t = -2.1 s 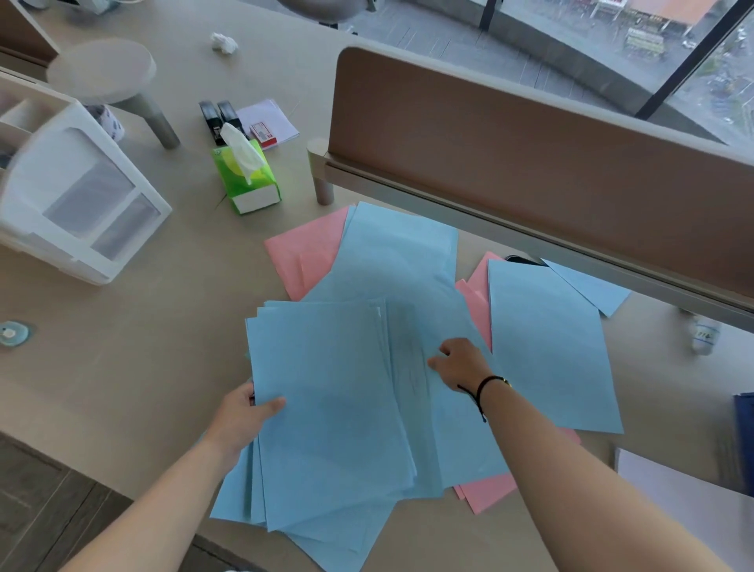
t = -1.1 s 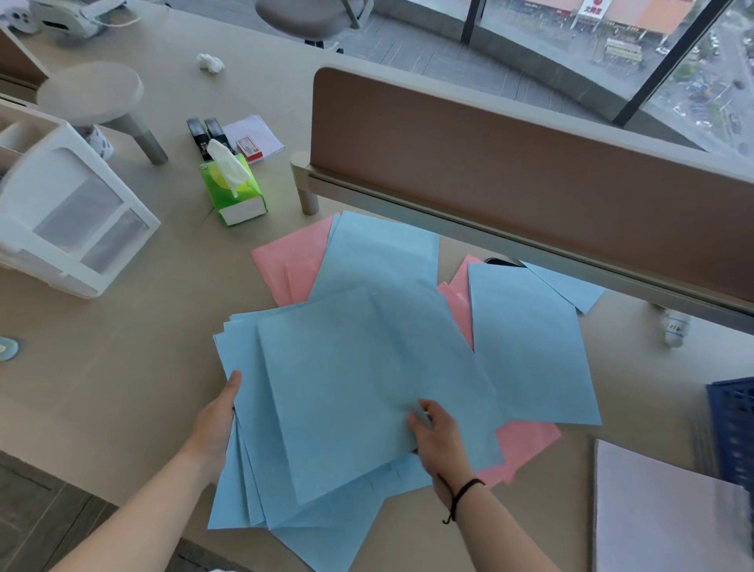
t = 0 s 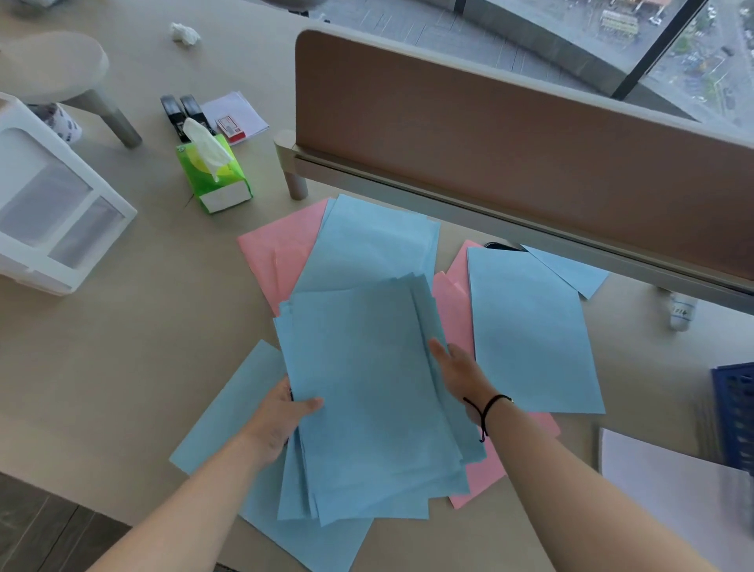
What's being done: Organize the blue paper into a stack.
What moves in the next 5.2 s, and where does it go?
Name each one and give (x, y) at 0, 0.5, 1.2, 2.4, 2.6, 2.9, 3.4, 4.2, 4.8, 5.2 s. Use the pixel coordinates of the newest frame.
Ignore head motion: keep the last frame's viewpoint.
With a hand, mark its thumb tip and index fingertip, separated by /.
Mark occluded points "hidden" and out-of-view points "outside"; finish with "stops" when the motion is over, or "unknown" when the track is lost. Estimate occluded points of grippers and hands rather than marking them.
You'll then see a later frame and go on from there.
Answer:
stack of blue paper: (371, 399) (392, 406) (442, 417) (483, 429) (476, 436) (482, 433) (503, 468) (514, 486) (503, 436) (487, 443)
left hand: (323, 405)/(325, 381) (339, 386)/(328, 369) (388, 397)/(388, 370) (450, 427)/(434, 365) (443, 438)/(436, 386) (437, 407)/(446, 385) (435, 373)/(428, 371) (440, 341)/(380, 377) (482, 414)/(443, 344) (431, 405)/(431, 390)
right hand: (427, 340)/(427, 362) (445, 406)/(439, 391) (500, 416)/(509, 403) (529, 450)/(538, 417) (520, 461)/(530, 428) (527, 452)/(533, 433) (638, 424)/(624, 475) (586, 489)/(561, 456) (573, 433)/(562, 438) (556, 450)/(558, 419)

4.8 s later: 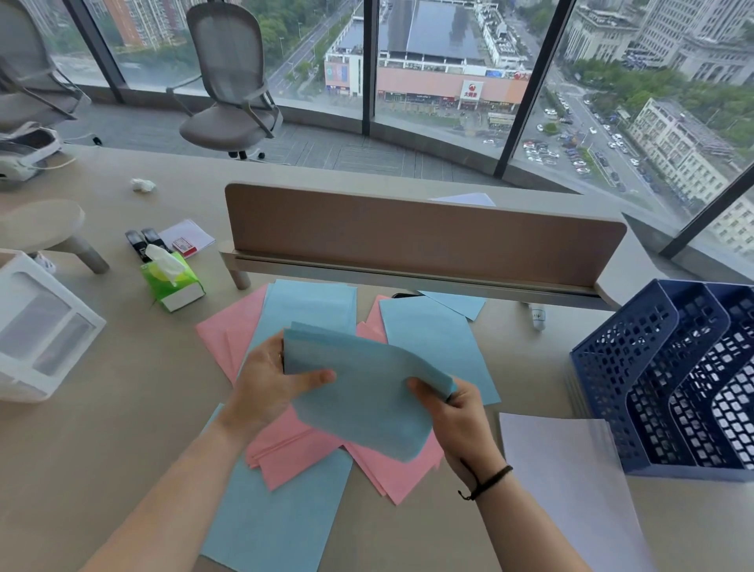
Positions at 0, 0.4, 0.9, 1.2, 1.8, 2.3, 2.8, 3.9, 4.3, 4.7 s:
stack of blue paper: (365, 389) (363, 401) (361, 400) (360, 402) (364, 397) (359, 392) (379, 368) (424, 363) (418, 369) (376, 388)
blue paper sheet: (461, 304) (461, 304) (461, 304) (461, 304) (461, 304) (461, 304) (461, 304) (461, 304) (472, 304) (440, 349)
left hand: (340, 370)/(325, 344) (328, 387)/(323, 375) (329, 376)/(329, 372) (307, 356)/(310, 379) (333, 408)/(329, 380) (330, 380)/(334, 373) (350, 358)/(351, 353) (393, 349)/(396, 348) (387, 358)/(388, 351) (364, 365)/(361, 361)
right hand: (413, 383)/(400, 383) (405, 395)/(400, 375) (419, 364)/(433, 404) (420, 365)/(423, 402) (395, 402)/(394, 392) (394, 368)/(394, 366) (447, 345)/(462, 334) (463, 324)/(464, 326) (463, 330)/(467, 324) (406, 421)/(401, 404)

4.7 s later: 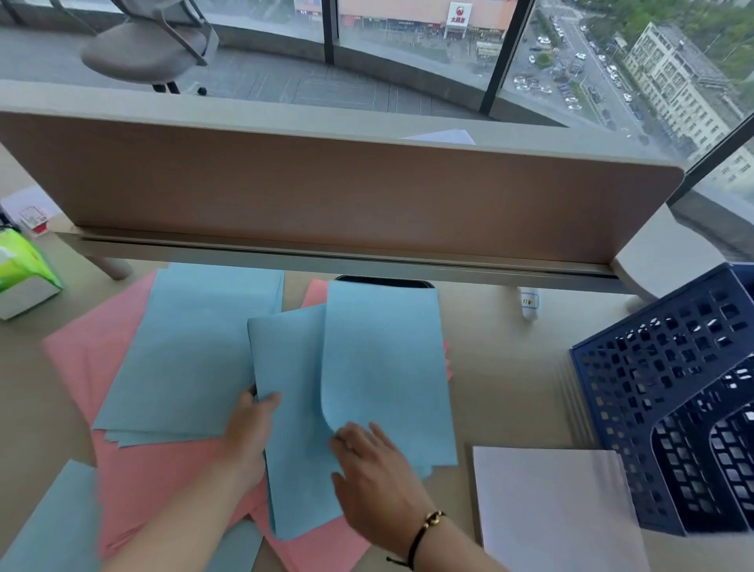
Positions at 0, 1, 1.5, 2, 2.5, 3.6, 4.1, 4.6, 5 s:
stack of blue paper: (300, 425) (294, 426) (211, 521) outside outside (193, 371) (192, 374) (208, 458) (107, 464)
left hand: (281, 393)/(281, 383) (227, 469)/(236, 415) (148, 560)/(146, 520) outside/(136, 564) (41, 560)/(64, 525) (144, 364)/(151, 359) (144, 372)/(143, 359) (144, 419)/(133, 406) outside/(25, 464)
right hand: (335, 482)/(330, 454) (354, 421)/(354, 397) (268, 571)/(260, 552) outside outside/(193, 529) (235, 345)/(254, 345) (230, 358)/(235, 344) (254, 444)/(252, 429) (189, 496)/(177, 482)

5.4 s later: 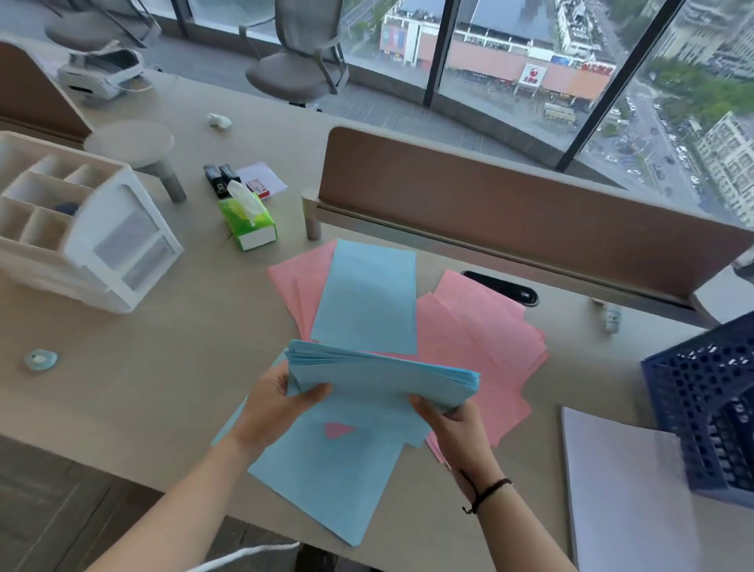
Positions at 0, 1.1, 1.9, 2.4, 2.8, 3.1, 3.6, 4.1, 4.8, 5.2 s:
stack of blue paper: (377, 387) (373, 417) (369, 329) (367, 315) (367, 316) (373, 344) (354, 348) (354, 368) (317, 440) (266, 475)
small pile of blue paper: (369, 297) (369, 297) (369, 297) (369, 297) (377, 220) (373, 230) (332, 257) hidden hidden hidden
loose blue paper sheets: (324, 466) (324, 466) (324, 466) (324, 466) (324, 466) (324, 466) (324, 466) (324, 466) (324, 466) (189, 443)
left hand: (329, 390)/(330, 372) (341, 423)/(336, 411) (344, 303)/(341, 297) (344, 289)/(324, 284) (339, 292)/(333, 293) (341, 314)/(330, 315) (304, 352)/(305, 342) (305, 388)/(313, 372) (293, 470)/(294, 469) (215, 480)/(217, 494)
right hand: (409, 397)/(411, 383) (398, 431)/(410, 403) (396, 307)/(394, 311) (399, 299)/(400, 303) (401, 305)/(396, 296) (410, 323)/(401, 315) (406, 368)/(396, 356) (393, 406)/(384, 393) (359, 407)/(351, 406) (319, 454)/(314, 449)

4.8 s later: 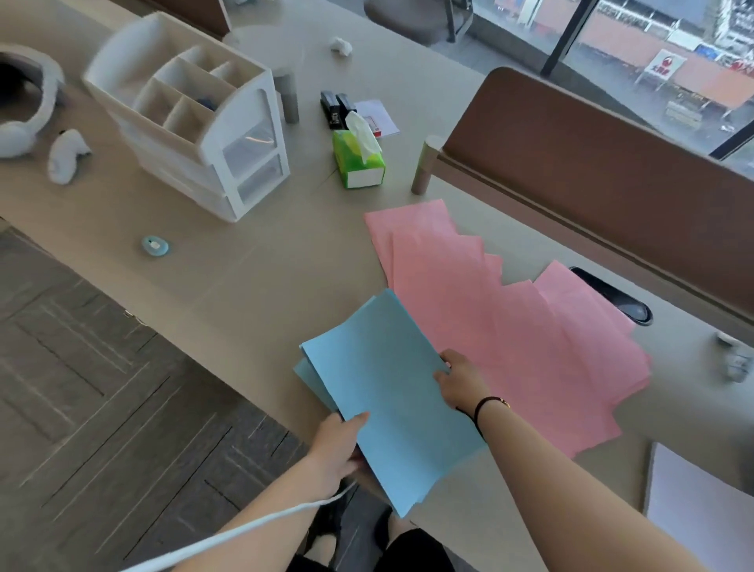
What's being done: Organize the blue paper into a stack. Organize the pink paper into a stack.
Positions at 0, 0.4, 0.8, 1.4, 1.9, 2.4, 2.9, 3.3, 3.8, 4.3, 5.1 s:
stack of blue paper: (395, 395) (340, 412) (322, 407) (394, 333) (487, 397) (495, 442) (493, 427) (489, 444) (493, 427) (557, 528) (576, 483)
loose blue paper sheets: (316, 377) (266, 358) (244, 344) hidden hidden hidden hidden hidden hidden hidden hidden
left hand: (369, 416)/(367, 415) (295, 401)/(294, 415) (280, 400)/(259, 397) (337, 347)/(352, 328) (419, 400)/(436, 380) (472, 460)/(461, 424) (470, 422)/(469, 392) (473, 447)/(478, 414) (481, 421)/(484, 405) (529, 483)/(541, 468) (513, 422)/(514, 417)
right hand: (443, 376)/(434, 372) (392, 408)/(386, 402) (373, 409)/(366, 395) (434, 378)/(434, 357) (539, 468)/(548, 448) (531, 492)/(548, 470) (540, 485)/(550, 470) (522, 491)/(546, 471) (521, 498)/(521, 489) outside/(612, 563) (627, 508)/(638, 497)

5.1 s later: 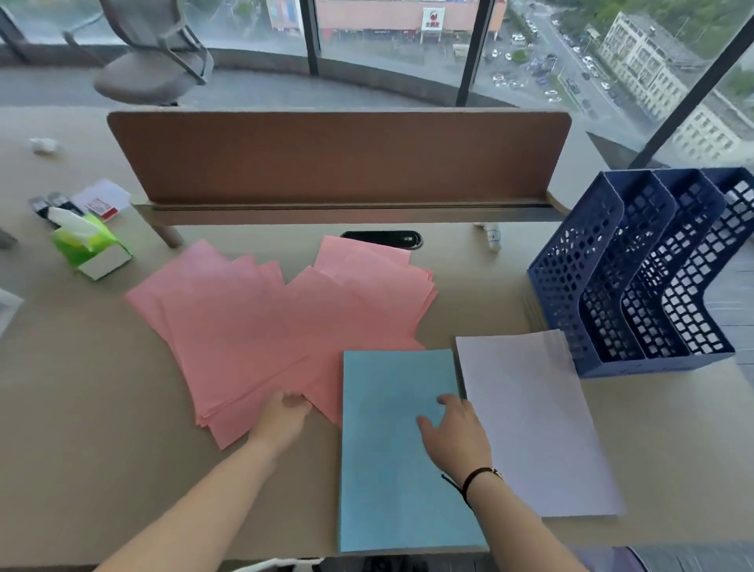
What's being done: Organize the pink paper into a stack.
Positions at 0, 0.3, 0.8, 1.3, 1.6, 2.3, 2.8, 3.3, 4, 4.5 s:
bunch of pink paper: (230, 336) (230, 336) (227, 329) (222, 332) (176, 343) (135, 347) (211, 369) (208, 374) (261, 347) (263, 348)
bunch of pink paper: (359, 307) (359, 307) (359, 307) (359, 307) (336, 310) (271, 310) (267, 294) (267, 294) (291, 267) (286, 258)
left hand: (308, 407)/(307, 402) (224, 364)/(209, 370) (201, 329)/(197, 338) (197, 340)/(192, 335) (141, 359)/(135, 351) (102, 361)/(100, 347) (170, 385)/(165, 389) (167, 374)/(151, 378) (226, 327)/(204, 316) (233, 326)/(213, 340)
right hand: (422, 415)/(439, 397) (351, 360)/(370, 340) (256, 356)/(280, 320) (258, 364)/(276, 329) (301, 361)/(321, 314) (218, 336)/(252, 330) (267, 332)/(289, 332) (258, 366)/(260, 358) (296, 369)/(299, 374) (310, 347)/(325, 357)

